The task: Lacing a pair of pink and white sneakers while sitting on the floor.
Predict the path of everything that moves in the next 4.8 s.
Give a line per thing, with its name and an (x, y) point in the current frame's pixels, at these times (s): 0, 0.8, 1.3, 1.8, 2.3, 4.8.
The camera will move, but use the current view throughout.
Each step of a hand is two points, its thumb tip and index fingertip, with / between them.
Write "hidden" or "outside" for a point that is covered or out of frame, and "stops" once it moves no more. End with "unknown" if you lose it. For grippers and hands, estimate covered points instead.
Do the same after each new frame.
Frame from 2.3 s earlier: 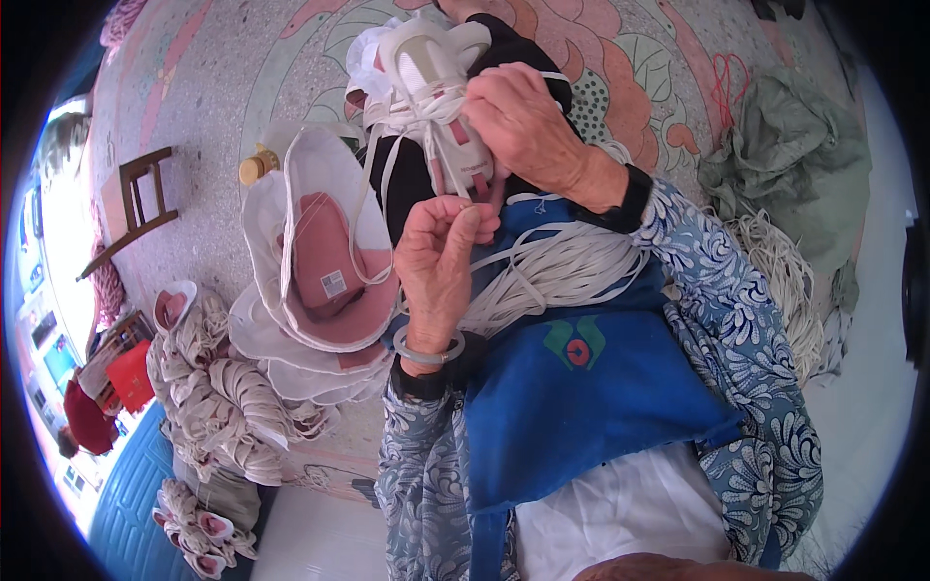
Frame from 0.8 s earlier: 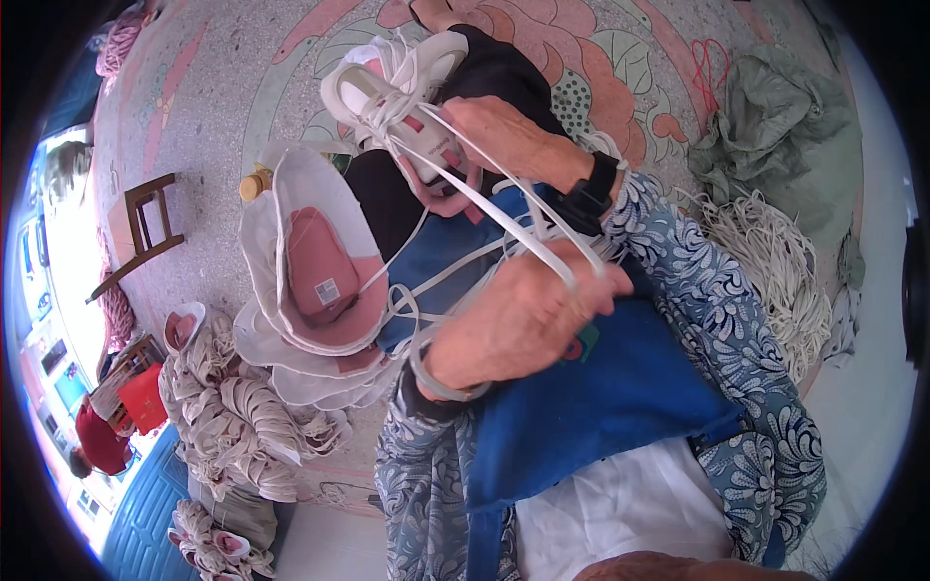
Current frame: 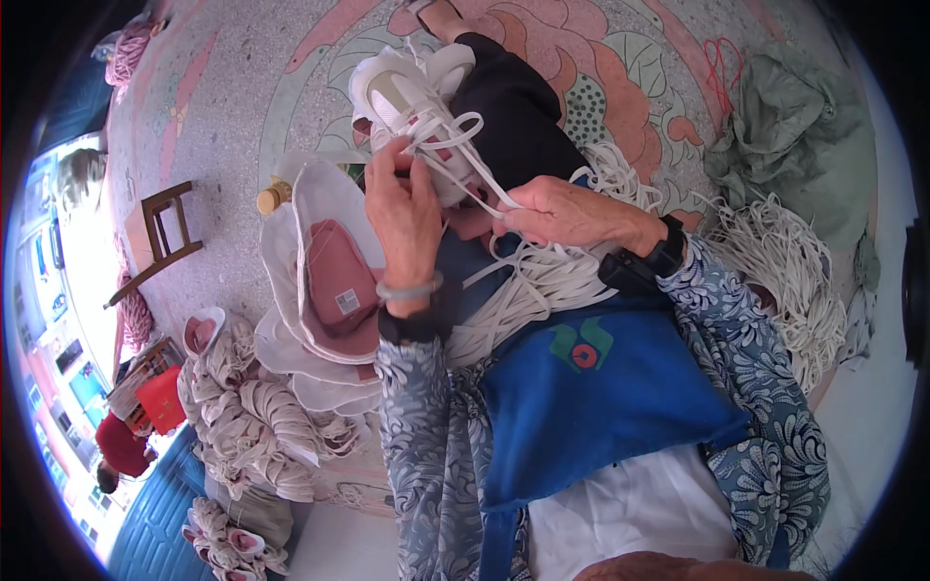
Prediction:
pink and white sneaker: (417, 134) (436, 131) (433, 141) (426, 136) (432, 137) (440, 137)
left hand: (428, 160)/(421, 150) (420, 170)/(425, 181) (452, 212)/(454, 218) (455, 227)/(475, 251) (476, 214)/(504, 223) (481, 259)/(503, 266)
right hand: (508, 216)/(508, 231) (515, 271)/(509, 261) (500, 281)/(502, 270) (485, 164)/(479, 142) (475, 169)/(472, 166) (477, 200)/(465, 167)

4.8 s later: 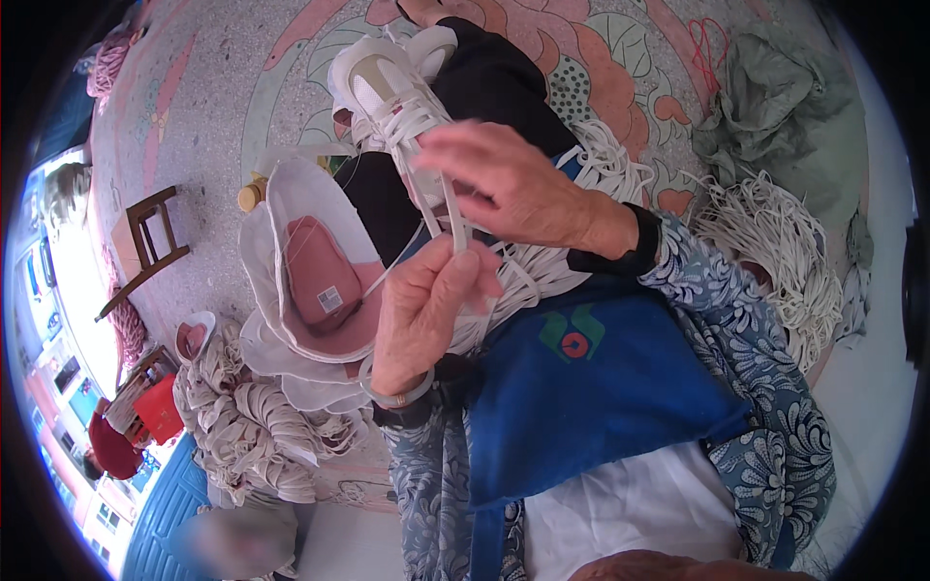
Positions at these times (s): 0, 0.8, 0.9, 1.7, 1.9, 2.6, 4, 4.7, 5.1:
pink and white sneaker: (403, 119) (424, 130) (436, 129) (420, 112) stops
white shoelace: (410, 131) (430, 125) (439, 123) (384, 127) (397, 131) (399, 131) (399, 130) stops
left hand: (459, 248)/(483, 254) (204, 564)/(164, 550) (208, 554)/(169, 540) (358, 232)/(357, 209) (328, 199)/(329, 165) (388, 175)/(390, 185) (390, 164)/(388, 168) (414, 146)/(410, 142) (410, 153)/(404, 147)

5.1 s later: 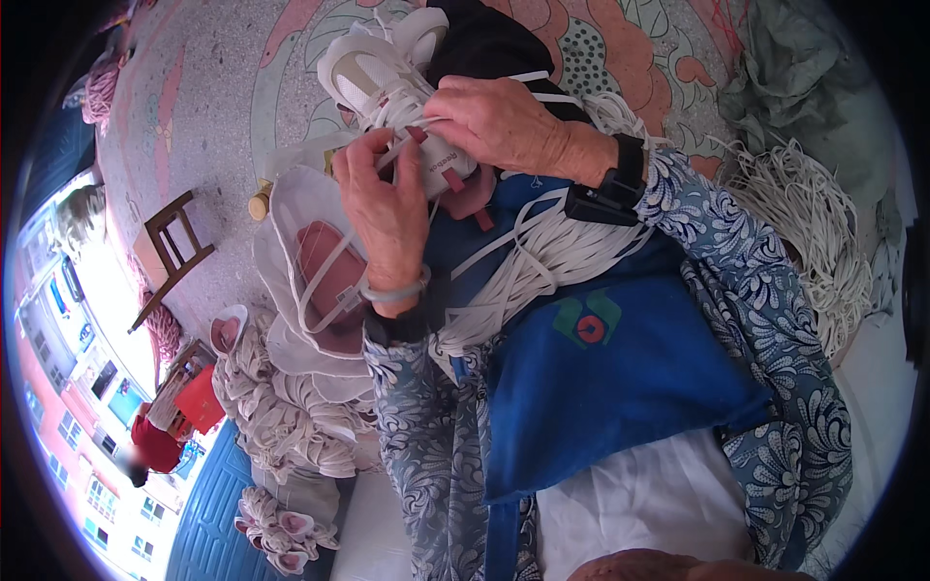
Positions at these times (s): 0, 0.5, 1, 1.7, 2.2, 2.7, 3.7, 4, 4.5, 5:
pink and white sneaker: (407, 119) (391, 135) (401, 139) (392, 137) (393, 126) (388, 128) (383, 124) (371, 126) (389, 109) (400, 105)
white shoelace: (403, 116) (400, 120) (407, 129) (415, 112) (428, 113) (426, 112) (419, 114) (410, 116) (401, 120) (403, 117)
left hand: (412, 143)/(405, 137) (692, 231)/(710, 204) (706, 307)/(741, 297) (441, 178)/(471, 180) (454, 171)/(485, 170) (459, 170)/(488, 166) (489, 201)/(505, 214) (420, 147)/(411, 137) (395, 171)/(382, 164) (404, 152)/(400, 143)
right hand: (439, 128)/(436, 114) (511, 88)/(512, 109) (676, 161)/(670, 170) (465, 113)/(451, 102) (468, 125)/(480, 110) (487, 134)/(492, 120) (488, 135)/(488, 114) (483, 126)/(484, 111) (477, 124)/(480, 115) (469, 118)/(463, 104)

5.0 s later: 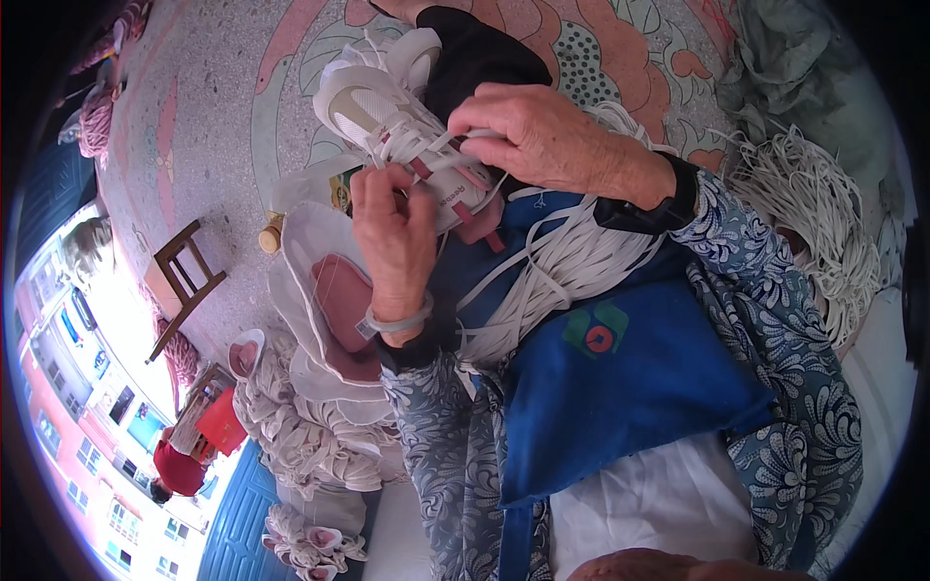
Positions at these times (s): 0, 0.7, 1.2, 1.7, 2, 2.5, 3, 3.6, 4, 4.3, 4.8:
pink and white sneaker: (410, 153) (401, 160) (405, 150) (402, 161) (401, 156) (397, 171) (416, 154) (413, 156) (421, 145) (413, 151) (407, 189)
white shoelace: (408, 147) (402, 164) (394, 163) (399, 155) (394, 168) (388, 209) (407, 181) (401, 188) (415, 173) (411, 174) (392, 228)
left hand: (413, 180)/(408, 173) (215, 329)/(198, 309) (179, 539)/(171, 539) outside outside (311, 558)/(299, 552) (389, 362)/(335, 315) (311, 384)/(319, 363) (303, 490)/(339, 479) (257, 440)/(261, 402) (246, 507)/(233, 496)
right hand: (474, 144)/(467, 130) (487, 127)/(478, 121) (450, 182)/(433, 157) (452, 112)/(439, 90) (469, 182)/(482, 188) (348, 345)/(373, 319) (409, 430)/(408, 414) (439, 390)/(415, 365) (422, 320)/(378, 308) (504, 196)/(503, 194) unknown

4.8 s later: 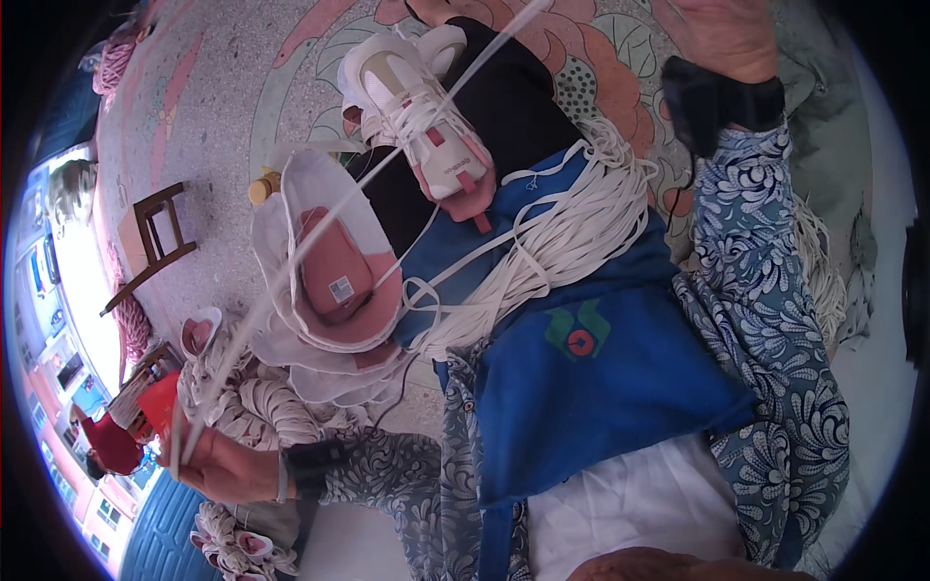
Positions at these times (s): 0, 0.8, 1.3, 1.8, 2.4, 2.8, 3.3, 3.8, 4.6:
left hand: (170, 467)/(158, 450) (171, 508)/(190, 513) (338, 237)/(341, 221) (405, 188)/(416, 189) (389, 173)/(393, 170) (390, 154)/(391, 151) (392, 154)/(390, 159) (389, 141)/(403, 147) (413, 149)/(397, 144)

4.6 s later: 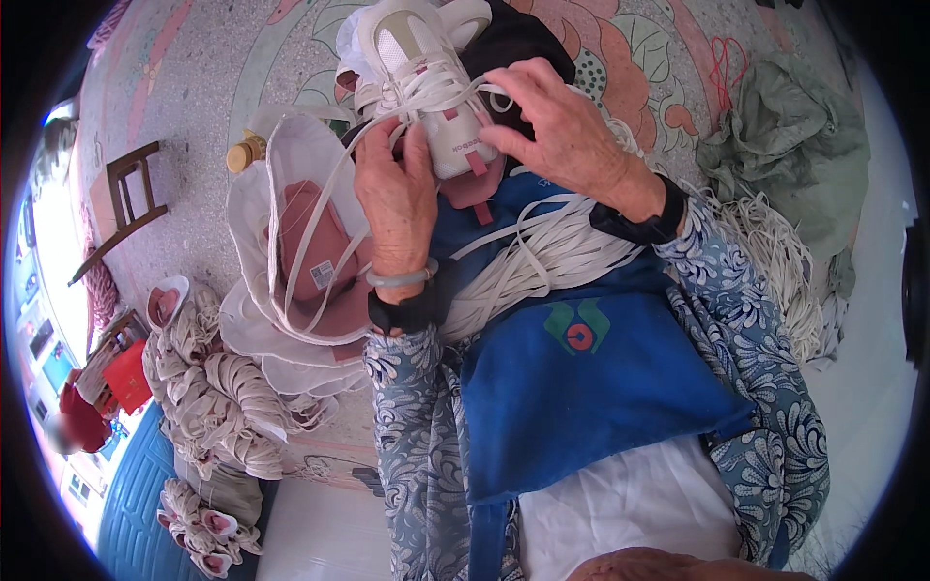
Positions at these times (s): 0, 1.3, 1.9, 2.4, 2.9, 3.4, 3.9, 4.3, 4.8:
pink and white sneaker: (436, 99) (427, 104) (427, 100) (422, 91) (435, 105) (431, 99) (419, 97) stops
white shoelace: (434, 93) (423, 98) (423, 86) (416, 84) (437, 98) (435, 86) (429, 83) (431, 87) (422, 82)
left hand: (417, 127)/(399, 121) (413, 142)/(410, 124) (424, 124)/(420, 117) (491, 174)/(481, 170) (412, 146)/(408, 134) (417, 129)/(411, 125) (405, 132)/(398, 128) (404, 127)/(400, 127) (412, 129)/(411, 120)
right hand: (493, 127)/(497, 85) (488, 113)/(468, 97) (484, 105)/(468, 83) (468, 106)/(467, 94) (496, 275)/(507, 260) (499, 223)/(494, 214) (484, 158)/(469, 149) (476, 138)/(465, 129) (453, 124)/(456, 114)

